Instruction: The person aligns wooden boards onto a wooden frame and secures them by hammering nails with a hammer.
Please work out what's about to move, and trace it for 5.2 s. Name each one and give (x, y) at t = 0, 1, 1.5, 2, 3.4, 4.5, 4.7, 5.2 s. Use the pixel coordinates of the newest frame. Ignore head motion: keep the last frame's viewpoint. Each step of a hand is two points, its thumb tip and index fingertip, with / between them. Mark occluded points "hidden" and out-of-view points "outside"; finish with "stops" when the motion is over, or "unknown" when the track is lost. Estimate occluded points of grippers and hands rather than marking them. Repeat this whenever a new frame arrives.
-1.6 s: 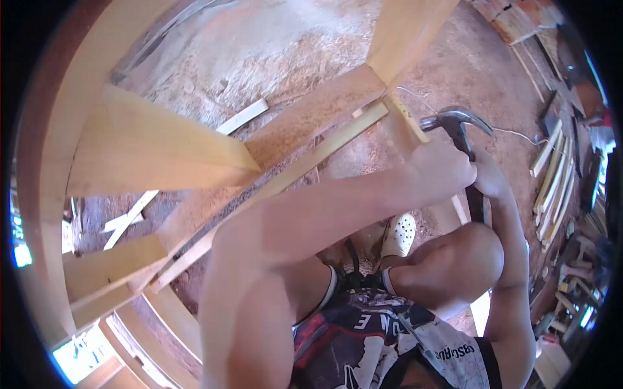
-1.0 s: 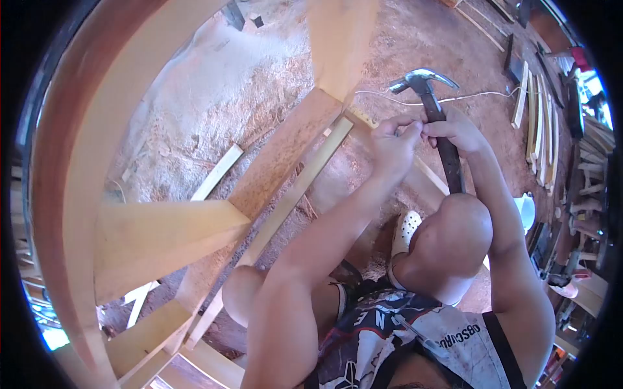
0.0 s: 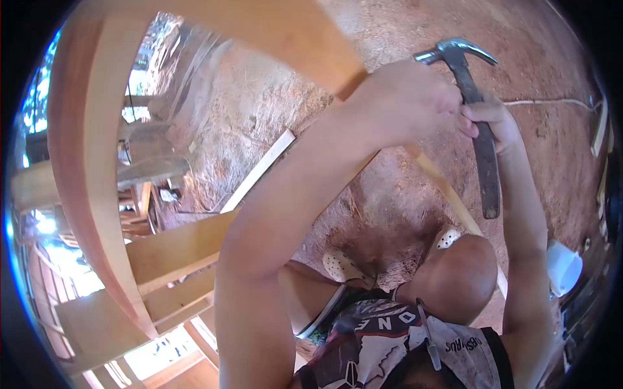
claw hammer with dark handle: (477, 115) (436, 189) (491, 160) (482, 154) (482, 154) (482, 154) (482, 154) (476, 156)
left hand: (445, 118)/(449, 110) (348, 168)/(358, 156) (381, 134)/(384, 130) (405, 104)/(400, 105) (403, 105)/(401, 108) (405, 103)/(403, 106) (405, 104)/(400, 105) (399, 107)/(391, 103)
right hand: (465, 109)/(455, 100) (410, 138)/(402, 131) (481, 152)/(481, 141) (433, 129)/(424, 112) unknown

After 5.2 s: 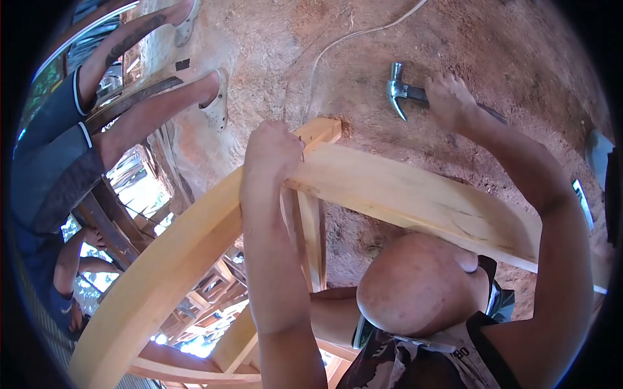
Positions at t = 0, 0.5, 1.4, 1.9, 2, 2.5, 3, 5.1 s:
claw hammer with dark handle: (438, 99) (432, 104) (382, 119) (374, 106) (378, 143) (374, 113) (447, 124) hidden
left hand: (296, 144)/(289, 143) (295, 145)/(287, 142) (297, 148)/(288, 148) (300, 153)/(291, 151) (298, 154)/(287, 151) (300, 153)/(285, 148) (336, 220)/(342, 219) unknown
right hand: (439, 102)/(437, 85) (434, 105)/(434, 93) (370, 125)/(379, 130) (366, 109)/(373, 118) (370, 133)/(379, 135) (366, 137)/(372, 131) (425, 170)/(432, 158) unknown

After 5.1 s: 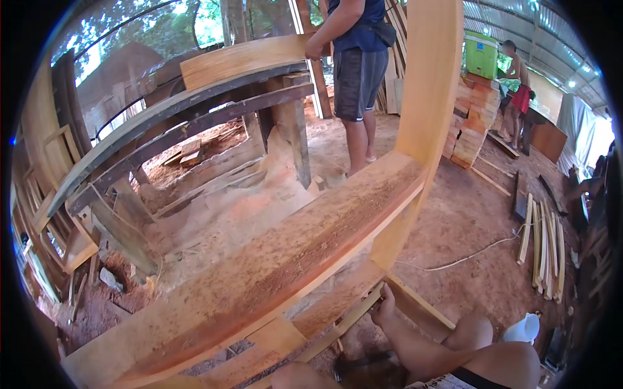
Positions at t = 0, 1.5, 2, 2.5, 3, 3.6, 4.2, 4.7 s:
claw hammer with dark handle: hidden (369, 359) (369, 359) (369, 359) (369, 359) (366, 360) (381, 340) (382, 335)
long narrow wooden slat: hidden (286, 369) (301, 359) (304, 355) (293, 359) (297, 357) (302, 354) (297, 355)

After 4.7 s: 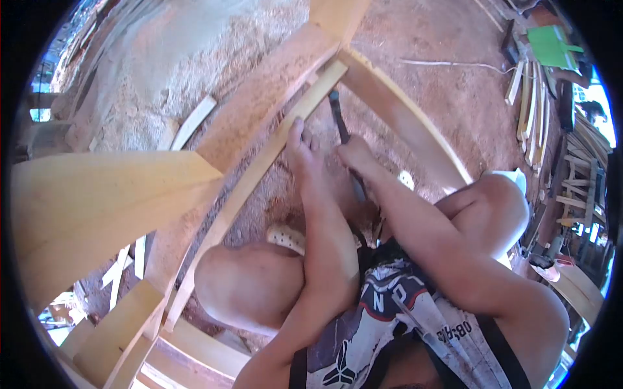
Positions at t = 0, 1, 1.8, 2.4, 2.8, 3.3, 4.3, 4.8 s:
claw hammer with dark handle: (347, 144) (345, 144) (345, 153) (533, 87) (477, 73) (430, 65) (418, 69) (428, 58)
long narrow wooden slat: (243, 187) (242, 190) (240, 195) (246, 184) (263, 158) (253, 161) (249, 169) (248, 171)
right hand: (339, 149)/(343, 147) (337, 151)/(343, 146) (335, 140)/(335, 151) (516, 60)/(494, 58) (480, 88)/(475, 89) (434, 70)/(429, 80) (426, 73)/(422, 82) (434, 65)/(431, 74)

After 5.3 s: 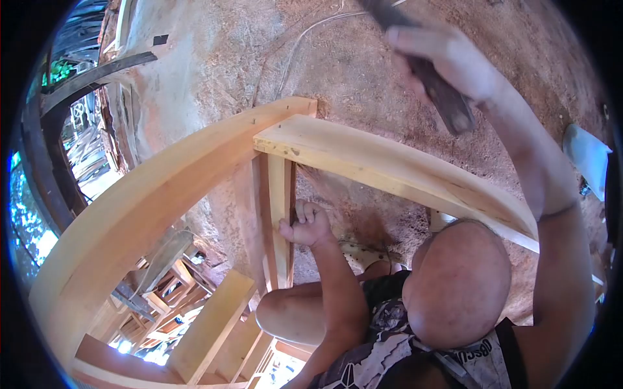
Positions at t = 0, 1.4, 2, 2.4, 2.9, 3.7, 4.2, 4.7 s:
claw hammer with dark handle: (401, 34) (445, 163) (396, 236) (418, 239) (485, 105) (435, 82) (399, 86) (380, 76)
thin metal nail: hidden hidden hidden hidden (264, 108) (287, 114) stops
left hand: (277, 221)/(282, 206) (353, 212)/(348, 193) (335, 229)/(317, 207) (352, 220)/(352, 217) (240, 100)/(247, 88) (286, 105)/(275, 105) stops
right hand: (387, 57)/(394, 74) (408, 159)/(419, 142) (368, 226)/(374, 211) (367, 243)/(374, 213) (452, 99)/(432, 60) (435, 105)/(425, 89) (406, 106)/(397, 99) (376, 83)/(380, 91)

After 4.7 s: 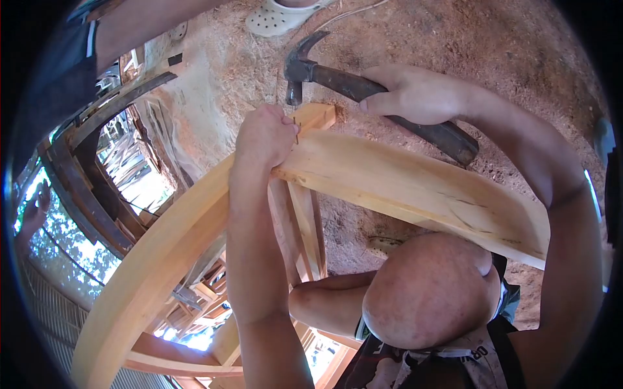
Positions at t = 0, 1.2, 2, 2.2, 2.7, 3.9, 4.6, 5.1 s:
claw hammer with dark handle: (375, 95) (457, 99) (553, 134) (556, 135) (549, 129) (546, 127) (502, 117) (372, 102)
long narrow wooden slat: (310, 243) (310, 243) (310, 243) (310, 243) (310, 243) (310, 243) (305, 221) (311, 237)
left hand: (294, 128)/(286, 129) (286, 125)/(283, 94) (297, 127)/(285, 131) (297, 125)/(281, 129) (299, 124)/(281, 129) (293, 121)/(276, 126) (313, 205)/(311, 220) (301, 231)/(325, 214)
right hand: (369, 107)/(379, 109) (444, 115)/(449, 107) (566, 175)/(569, 155) (570, 173)/(571, 157) (560, 177)/(565, 147) (560, 177)/(563, 143) (495, 117)/(491, 115) (364, 112)/(375, 108)

